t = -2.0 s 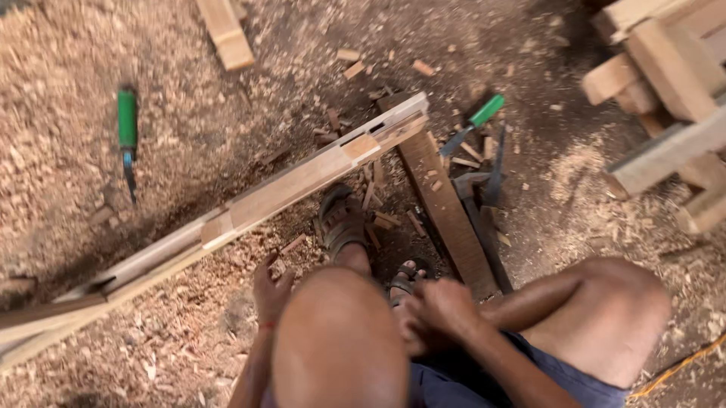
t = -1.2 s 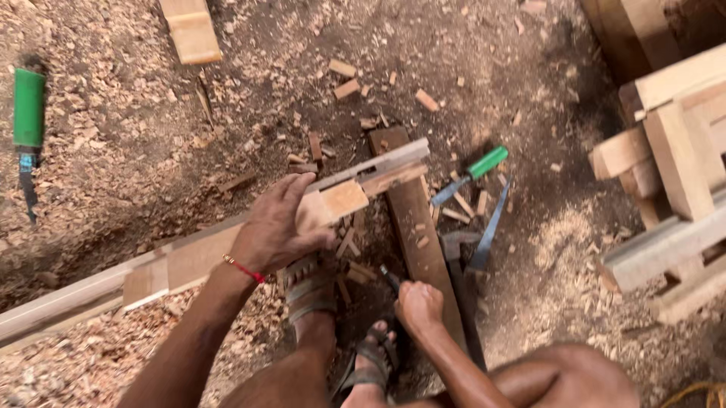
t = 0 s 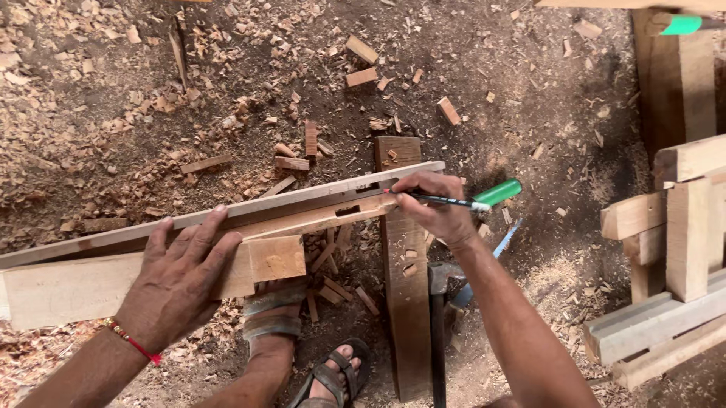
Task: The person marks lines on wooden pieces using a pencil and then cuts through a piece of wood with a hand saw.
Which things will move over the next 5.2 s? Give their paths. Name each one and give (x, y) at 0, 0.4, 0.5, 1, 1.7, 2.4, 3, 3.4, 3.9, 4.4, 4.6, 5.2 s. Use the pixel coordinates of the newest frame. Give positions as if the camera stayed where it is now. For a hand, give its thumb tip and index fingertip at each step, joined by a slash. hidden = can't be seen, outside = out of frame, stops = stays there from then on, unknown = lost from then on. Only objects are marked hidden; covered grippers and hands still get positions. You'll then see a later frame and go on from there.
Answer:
black pencil with white end: (437, 199) (441, 202) (439, 204) (440, 205) (438, 202) (440, 201) (437, 200) (420, 206) stops
left hand: (219, 271)/(236, 230) (219, 272)/(240, 228) (218, 273)/(240, 229) (218, 279)/(242, 228) (221, 278)/(242, 231) (220, 287)/(242, 228) (219, 275)/(239, 232) (221, 272)/(238, 230) (225, 278)/(239, 231) stops
right hand: (403, 193)/(398, 192) (406, 193)/(399, 192) (406, 197)/(400, 195) (405, 194)/(400, 195) (403, 196)/(401, 194) (401, 197)/(399, 192) (404, 197)/(397, 194) (382, 210)/(379, 203) stops

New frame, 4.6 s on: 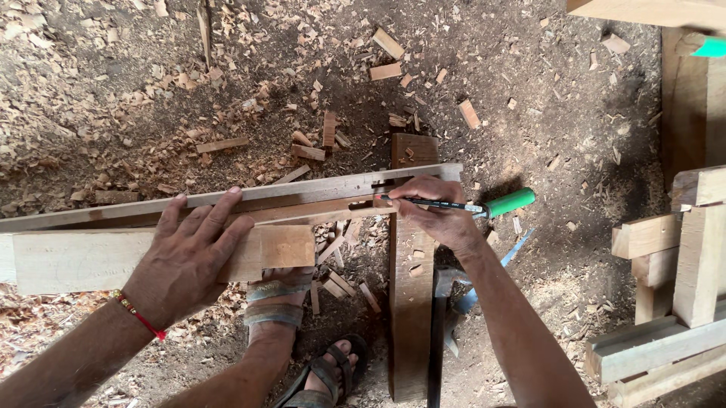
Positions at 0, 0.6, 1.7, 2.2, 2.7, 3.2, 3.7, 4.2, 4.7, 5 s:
short wooden plank with tenon ends: (143, 256) (146, 254) (201, 232) (342, 93) (515, 207) (406, 260) (402, 257) (402, 259) stops
black pencil with white end: (432, 203) (433, 204) (386, 256) (481, 255) (432, 257) (412, 202) (448, 214) (444, 203) stops
left hand: (228, 263)/(248, 212) (229, 260)/(249, 212) (278, 332)/(284, 300) (370, 184)/(391, 134) (431, 258)/(449, 180) (456, 350)/(488, 315) (456, 340)/(486, 312) (460, 336)/(486, 317) (458, 340)/(489, 317) (455, 340)/(479, 319)
right hand: (393, 209)/(393, 198) (393, 209)/(392, 200) (353, 241)/(348, 224) (440, 233)/(444, 214) (431, 220)/(412, 203) (399, 249)/(392, 216) (439, 222)/(425, 201) (410, 211)/(408, 212) stops

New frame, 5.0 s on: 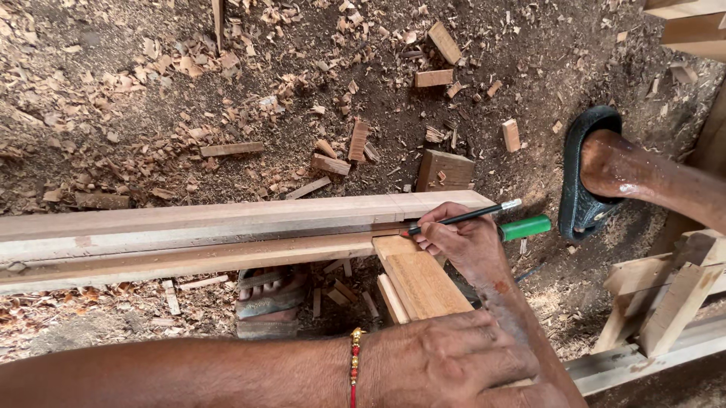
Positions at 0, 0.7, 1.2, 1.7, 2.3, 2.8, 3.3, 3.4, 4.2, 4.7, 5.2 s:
short wooden plank with tenon ends: (437, 306) (434, 306) (436, 307) (441, 310) hidden hidden hidden hidden outside (700, 396) (669, 385)
black pencil with white end: (463, 218) (458, 221) (463, 221) (467, 221) hidden hidden hidden hidden outside (490, 332) (464, 284)
left hand: outside/(525, 389) outside/(527, 393) (501, 407)/(529, 392) outside/(541, 397) (424, 319)/(450, 276) unknown
right hand: (426, 227)/(424, 228) (425, 231)/(421, 230) (428, 230)/(425, 230) (430, 232)/(429, 230) (288, 191)/(289, 187) (121, 209)/(133, 195) (17, 234)/(54, 201) (86, 220)/(112, 184) outside/(600, 407) (464, 296)/(462, 282) (419, 261)/(453, 225)

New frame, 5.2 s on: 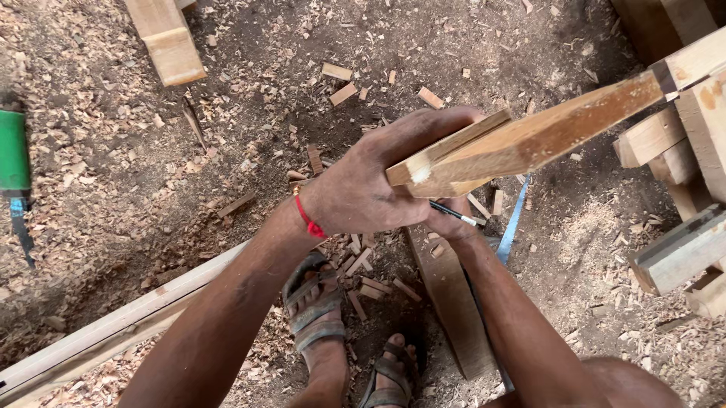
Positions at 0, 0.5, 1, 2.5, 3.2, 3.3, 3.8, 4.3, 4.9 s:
short wooden plank with tenon ends: (482, 150) (476, 152) (475, 153) (480, 144) (472, 143) (472, 144) (473, 149) (383, 96) (163, 253)
black pencil with white end: (442, 209) (439, 208) (439, 207) (439, 202) (438, 201) (436, 200) (449, 201) (459, 193) (430, 256)
left hand: (427, 207)/(463, 127) (420, 203)/(466, 126) (419, 201)/(469, 122) (416, 200)/(467, 121) (415, 200)/(463, 118) (415, 200)/(463, 119) (420, 206)/(459, 119) (411, 169)/(408, 147) (130, 261)/(134, 250)
right hand: (398, 208)/(407, 169) (403, 209)/(415, 161) (399, 207)/(404, 174) (400, 199)/(403, 172) (399, 196)/(399, 176) (397, 195)/(398, 175) (414, 190)/(420, 172) (427, 185)/(417, 187) (405, 239)/(401, 237)

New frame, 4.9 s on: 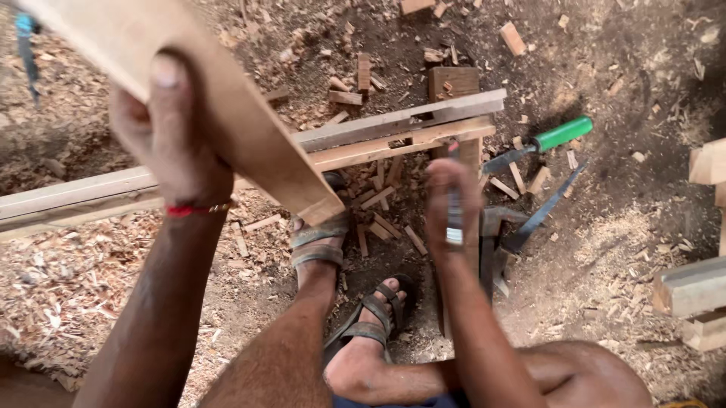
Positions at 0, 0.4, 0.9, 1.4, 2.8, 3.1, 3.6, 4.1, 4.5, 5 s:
short wooden plank with tenon ends: (198, 85) (48, 212) (75, 280) (98, 306) (79, 294) (86, 288) (81, 292) (87, 288) (95, 276) (90, 282)
black pencil with white end: (454, 195) (378, 179) (397, 196) (397, 193) (445, 223) (439, 224) (410, 233) (387, 225) (393, 171) (405, 223)
left hand: (166, 77)/(169, 73) (131, 250)/(119, 242) (99, 310)/(29, 289) (119, 335)/(66, 302) (99, 329)/(53, 302) (105, 319)/(62, 302) (102, 319)/(54, 296) (104, 319)/(66, 298) (110, 314)/(74, 290) (101, 313)/(61, 291)
right hand: (437, 169)/(430, 169) (397, 172)/(415, 144) (385, 202)/(385, 173) (398, 209)/(398, 190) (436, 244)/(442, 230) (430, 241)/(436, 228) (389, 244)/(400, 244) (379, 231)/(377, 227) (386, 205)/(379, 193) (391, 227)/(394, 232)

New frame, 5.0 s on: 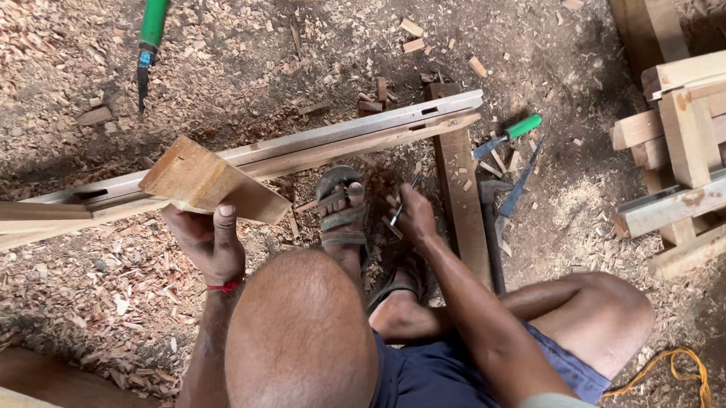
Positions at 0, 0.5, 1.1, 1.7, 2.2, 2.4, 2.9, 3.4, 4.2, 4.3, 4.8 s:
short wooden plank with tenon ends: (213, 185) (211, 186) (210, 190) (219, 198) (210, 196) (245, 159) (418, 111) (406, 98) (424, 122) stops
black pencil with white end: (403, 204) (387, 198) (389, 219) (427, 152) (272, 39) (272, 39) (272, 39) (272, 39) (402, 104) (448, 147) hidden
handful of small wood scraps: (386, 195) (380, 186) (388, 191) (434, 137) (201, 58) stops
left hand: (221, 205)/(189, 196) (224, 206)/(192, 198) (224, 209)/(197, 201) (234, 211)/(205, 193) (227, 209)/(200, 185) (259, 170)/(235, 146) (409, 101)/(393, 91) (319, 43)/(306, 29) (369, 132)/(369, 135) (407, 171)/(405, 168) (404, 159)/(393, 153)
right hand: (396, 196)/(398, 201) (381, 188)/(391, 189) (395, 221)/(394, 205) (419, 152)/(425, 145) (405, 133)/(416, 122) (467, 189)/(459, 196) (403, 197)/(430, 170) (407, 162)/(414, 150) (438, 169)/(437, 165) (448, 167)/(439, 161) (457, 172)/(459, 167)

